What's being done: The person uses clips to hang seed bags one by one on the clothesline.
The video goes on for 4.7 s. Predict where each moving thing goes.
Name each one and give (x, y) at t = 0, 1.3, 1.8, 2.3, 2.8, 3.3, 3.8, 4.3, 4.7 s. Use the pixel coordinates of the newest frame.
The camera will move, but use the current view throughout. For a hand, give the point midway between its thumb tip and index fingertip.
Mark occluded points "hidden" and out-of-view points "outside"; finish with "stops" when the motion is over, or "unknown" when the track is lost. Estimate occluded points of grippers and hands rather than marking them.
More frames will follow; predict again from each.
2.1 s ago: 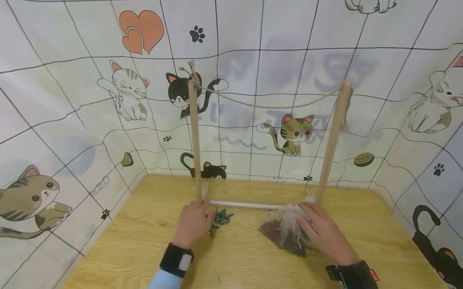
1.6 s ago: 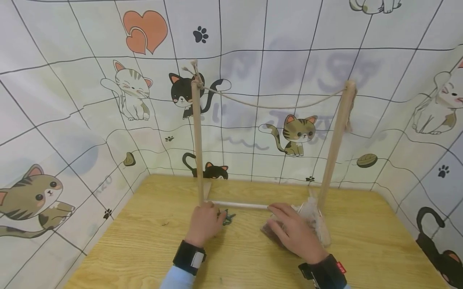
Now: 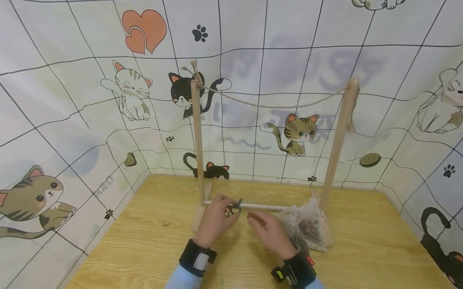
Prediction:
dark green plastic clip: (235, 208) (246, 209) (242, 208) (242, 210) (240, 213) (237, 212) (227, 185) (217, 139) (214, 106)
mesh bag of black seeds: (297, 239) (297, 239) (297, 239) (297, 239) (297, 239) (298, 241) (277, 211) (251, 186) (239, 166)
left hand: (241, 210) (250, 209) (245, 206) (244, 206) (242, 207) (238, 205) (228, 179) (218, 131) (214, 97)
right hand: (250, 217) (252, 217) (280, 209) (297, 218) (300, 230) (303, 227) (283, 198) (260, 170) (246, 147)

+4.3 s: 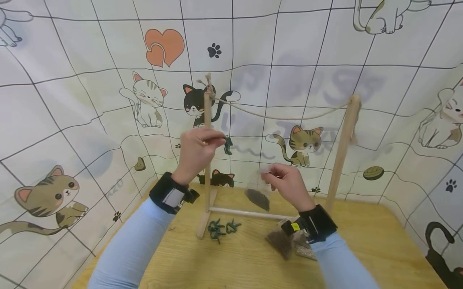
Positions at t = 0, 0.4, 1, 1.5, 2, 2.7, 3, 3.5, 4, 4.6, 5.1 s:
dark green plastic clip: (228, 145) (227, 115) (226, 100) (227, 106) (228, 109) (229, 111) (230, 112) stops
mesh bag of black seeds: (258, 191) (247, 172) (239, 150) (232, 135) (231, 134) (228, 138) (228, 140) (232, 141) stops
left hand: (229, 138) (227, 107) (226, 89) (226, 94) (228, 97) (233, 104) (233, 108) (223, 119) (226, 157) (240, 194) (245, 207)
right hand: (266, 177) (254, 154) (245, 131) (238, 115) (236, 111) (235, 114) (239, 121) (270, 157) (288, 179) (291, 201) (287, 214)

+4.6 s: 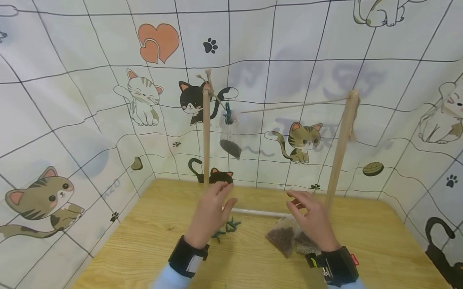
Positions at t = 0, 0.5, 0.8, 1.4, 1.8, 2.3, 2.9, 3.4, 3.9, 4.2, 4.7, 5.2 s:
dark green plastic clip: (231, 226) hidden hidden hidden (237, 225) (235, 229) (248, 212) (259, 217) (260, 217) (260, 217) (257, 219) (249, 215)
left hand: (238, 193) (244, 206) (244, 208) (238, 223) (237, 228) (235, 232) (253, 217) (263, 225) (261, 219) (259, 215) (258, 218) (251, 213)
right hand: (290, 199) (287, 213) (280, 216) (261, 225) (257, 229) (257, 232) (265, 220) (262, 222) (263, 222) (262, 222) (261, 224) (295, 214)

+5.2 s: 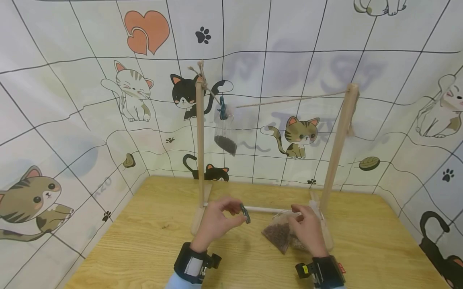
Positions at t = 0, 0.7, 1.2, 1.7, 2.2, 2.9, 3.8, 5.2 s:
dark green plastic clip: (245, 214) (245, 217) (245, 217) (246, 218) (246, 220) (240, 193) (242, 121) (247, 110)
mesh bag of reddish-brown seeds: (278, 234) (277, 233) (277, 233) (277, 234) (277, 236) (279, 220) (272, 180) (259, 146)
left hand: (248, 212) (246, 212) (246, 211) (247, 212) (246, 215) (239, 191) (242, 114) (246, 95)
right hand: (292, 211) (294, 217) (288, 217) (286, 218) (284, 220) (287, 201) (278, 157) (267, 122)

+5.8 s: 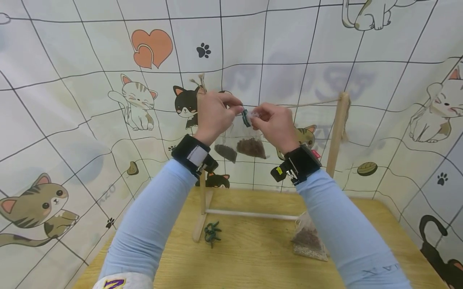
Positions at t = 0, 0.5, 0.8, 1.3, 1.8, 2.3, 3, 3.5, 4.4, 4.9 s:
left hand: (245, 104) (249, 109) (251, 117) (240, 129) (232, 156) (234, 179) (238, 203) (239, 213) (220, 213) (216, 228)
right hand: (255, 116) (255, 119) (255, 121) (265, 127) (283, 152) (291, 173) (294, 204) (290, 216) (268, 226) (256, 232)

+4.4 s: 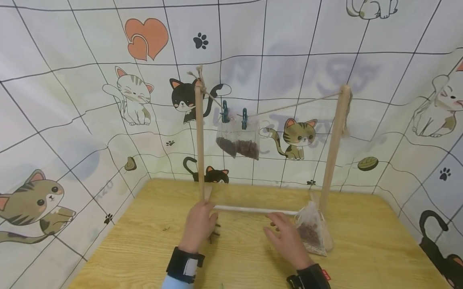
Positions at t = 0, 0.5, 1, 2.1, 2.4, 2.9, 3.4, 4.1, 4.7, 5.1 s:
dark green plastic clip: (214, 234) (214, 234) (217, 230) (232, 222) (248, 213) (267, 215) (269, 217) (270, 226) (262, 221) (255, 222)
left hand: (219, 209) (215, 224) (214, 235) (233, 223) (247, 214) (266, 220) (272, 225) (272, 227) (264, 218) (259, 218)
right hand: (267, 222) (256, 228) (255, 229) (268, 219) (271, 217) (268, 219) (272, 220) (271, 223) (279, 217) (312, 209)

